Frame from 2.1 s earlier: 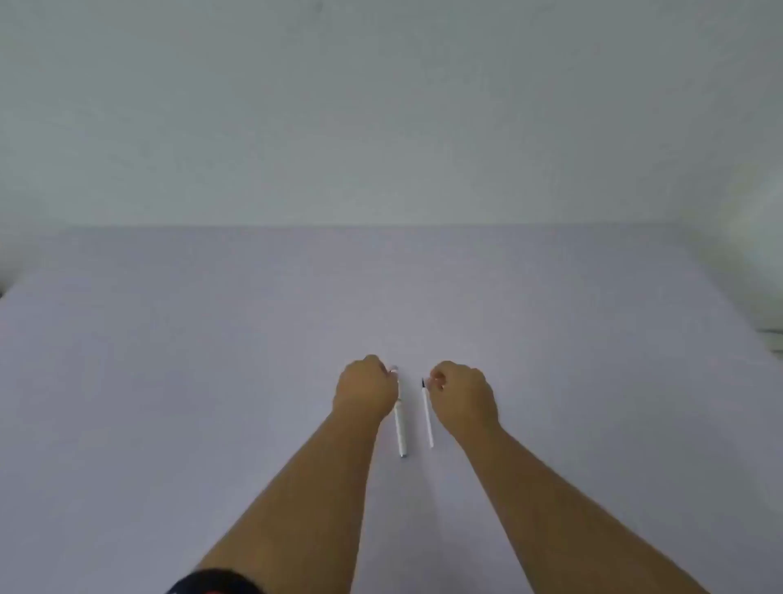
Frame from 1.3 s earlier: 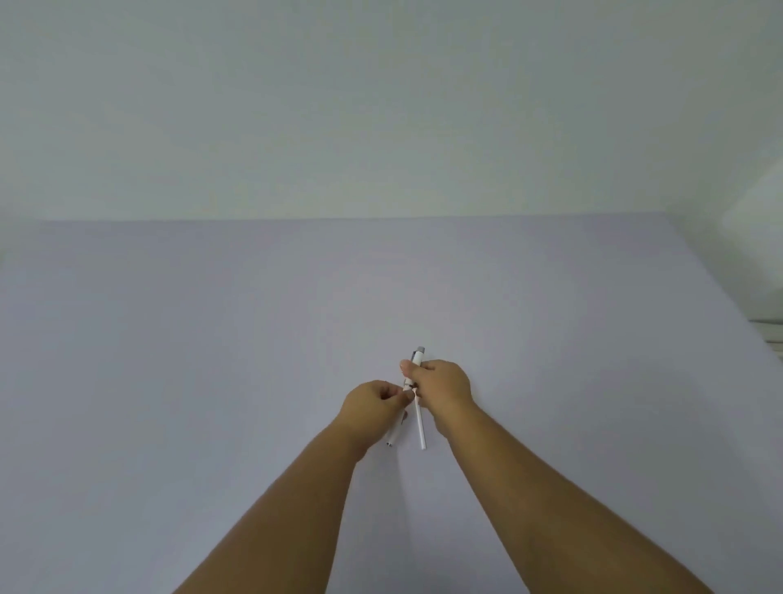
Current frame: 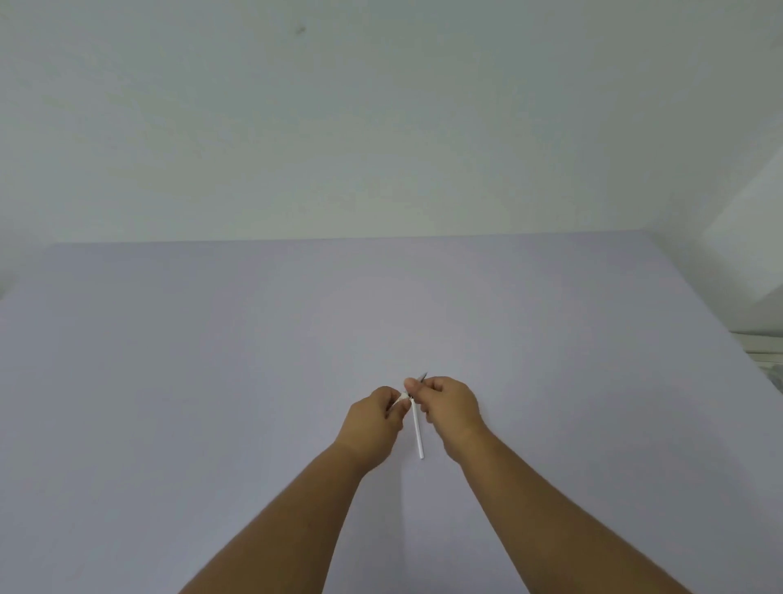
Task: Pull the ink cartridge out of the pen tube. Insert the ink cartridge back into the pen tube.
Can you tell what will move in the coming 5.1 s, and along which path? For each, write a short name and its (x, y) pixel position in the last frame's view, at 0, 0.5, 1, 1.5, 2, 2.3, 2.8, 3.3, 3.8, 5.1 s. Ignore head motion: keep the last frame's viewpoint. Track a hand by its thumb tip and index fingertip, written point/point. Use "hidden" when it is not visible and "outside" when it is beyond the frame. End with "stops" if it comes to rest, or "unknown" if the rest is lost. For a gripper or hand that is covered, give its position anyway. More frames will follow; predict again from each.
white pen barrel: (395, 405) (400, 397) (400, 396) (403, 392) (403, 393) (401, 394) (397, 390) (390, 388) (384, 406) (390, 411)
silver pen tip section: (416, 385) (417, 383) (416, 384) (422, 377) (418, 382) (417, 381) (416, 376) (429, 354) (448, 398) (451, 409)
clear ink cartridge with dark ink: hidden hidden hidden hidden hidden hidden hidden (412, 372) (406, 388) (474, 405)
left hand: (403, 395)/(401, 407) (406, 389)/(411, 412) (403, 387)/(405, 411) (404, 386)/(408, 409) (405, 387)/(407, 408) (404, 388)/(407, 410) (401, 384)/(405, 405) (401, 379)/(412, 386) (391, 397)/(402, 402) (396, 403)/(402, 406)
right hand: (406, 378)/(409, 401) (411, 376)/(410, 384) (410, 370)/(412, 384) (418, 376)/(412, 371) (414, 371)/(411, 377) (412, 373)/(411, 377) (412, 375)/(406, 364) (422, 348)/(424, 347) (459, 402)/(450, 398) (465, 383)/(466, 385)

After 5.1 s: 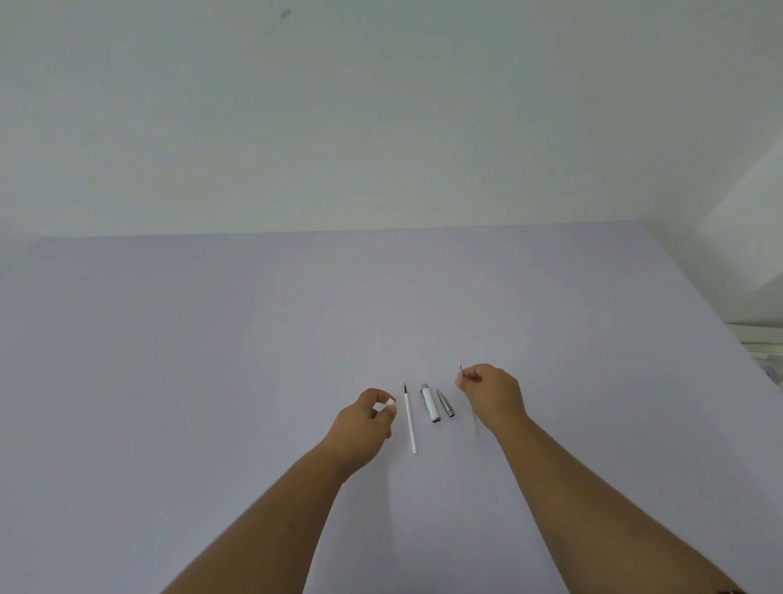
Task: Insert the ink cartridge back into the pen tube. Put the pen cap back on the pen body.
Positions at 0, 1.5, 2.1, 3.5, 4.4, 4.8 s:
silver pen tip section: (445, 403) hidden hidden hidden (422, 366) (414, 374)
white ink cartridge: (410, 419) (402, 378) (420, 374) (400, 388) (407, 384) hidden
left hand: (389, 399)/(396, 401) (374, 409)/(384, 412) (390, 400)/(401, 407) (391, 395)/(401, 393) (399, 389)/(403, 396) (399, 386)/(402, 399)
right hand: (460, 377)/(461, 379) (409, 362)/(406, 365) (431, 362)/(426, 362) (445, 384)/(449, 394) (425, 361)/(417, 355) (405, 365)/(411, 379)

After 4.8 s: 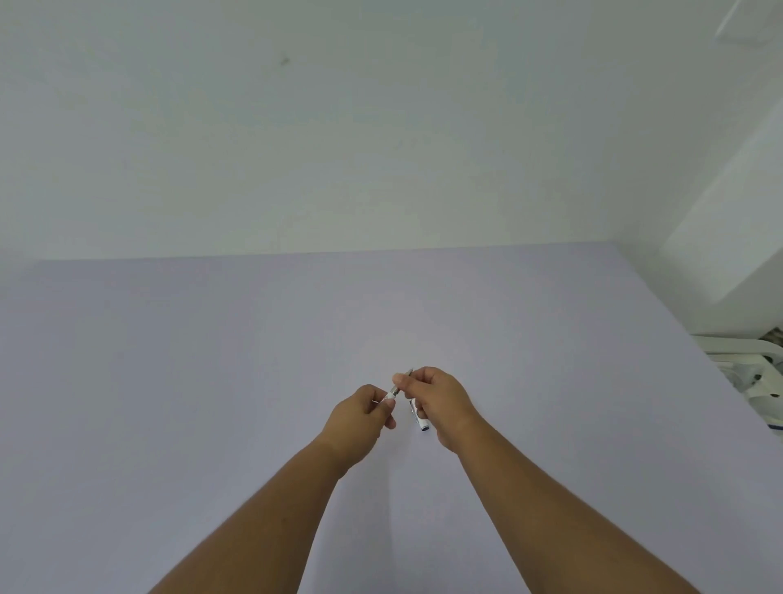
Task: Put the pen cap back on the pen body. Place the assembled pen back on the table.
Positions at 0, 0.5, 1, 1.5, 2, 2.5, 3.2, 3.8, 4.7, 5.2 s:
white pen barrel: (383, 402) (382, 403) (383, 404) (383, 408) (382, 403) (383, 400) (383, 397) (370, 406) (374, 436) (379, 434)
white pen cap with clip: (420, 415) (420, 415) (420, 415) (420, 415) (420, 415) (420, 415) (420, 415) (419, 414) (409, 360) (399, 377)
silver pen tip section: (403, 382) (402, 386) (402, 387) (401, 396) (403, 387) (404, 383) (404, 379) (381, 384) (393, 392) hidden
left hand: (389, 394)/(392, 406) (388, 397)/(390, 407) (389, 396)/(391, 407) (387, 402)/(389, 413) (388, 396)/(390, 407) (389, 392)/(391, 403) (381, 392)/(383, 404) (371, 401)/(381, 408) (382, 415)/(391, 417) (387, 409)/(395, 414)
right hand: (395, 374)/(400, 387) (394, 372)/(395, 389) (396, 371)/(396, 387) (389, 376)/(403, 400) (392, 378)/(391, 390) (390, 373)/(392, 391) (391, 376)/(398, 392) (423, 399)/(425, 410) (404, 361)/(401, 364) (388, 380)/(390, 386)

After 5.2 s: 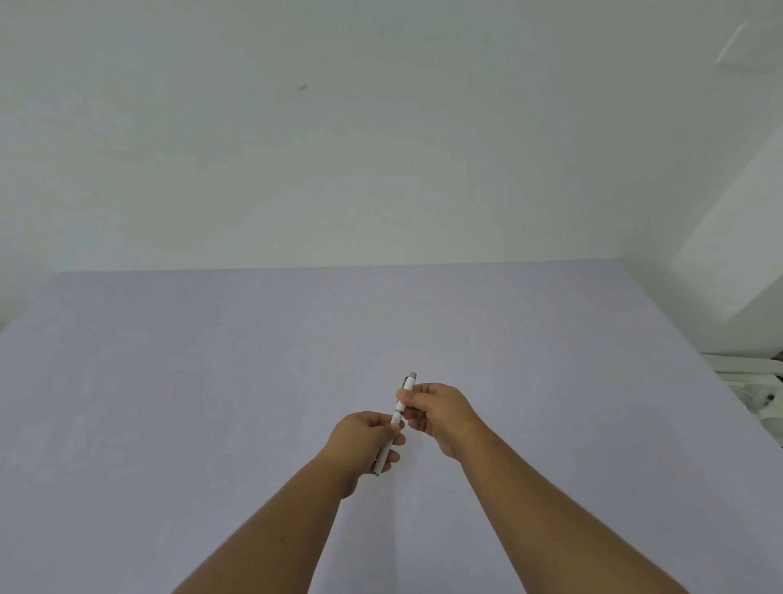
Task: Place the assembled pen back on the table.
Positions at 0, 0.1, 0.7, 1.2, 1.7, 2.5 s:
white pen cap with clip: (406, 391) (406, 391) (403, 391) (388, 394) (388, 405) (388, 405)
clear ink cartridge with dark ink: hidden hidden hidden (454, 437) (424, 428) (415, 425)
left hand: (395, 422)/(403, 427) (395, 422)/(404, 427) (393, 423)/(401, 427) (392, 422)/(393, 425) (393, 431)/(390, 433) (394, 431)/(388, 437)
right hand: (397, 394)/(398, 399) (397, 394)/(399, 399) (395, 395)/(396, 400) (456, 412)/(455, 419) (431, 427)/(429, 427) (416, 423)/(418, 428)

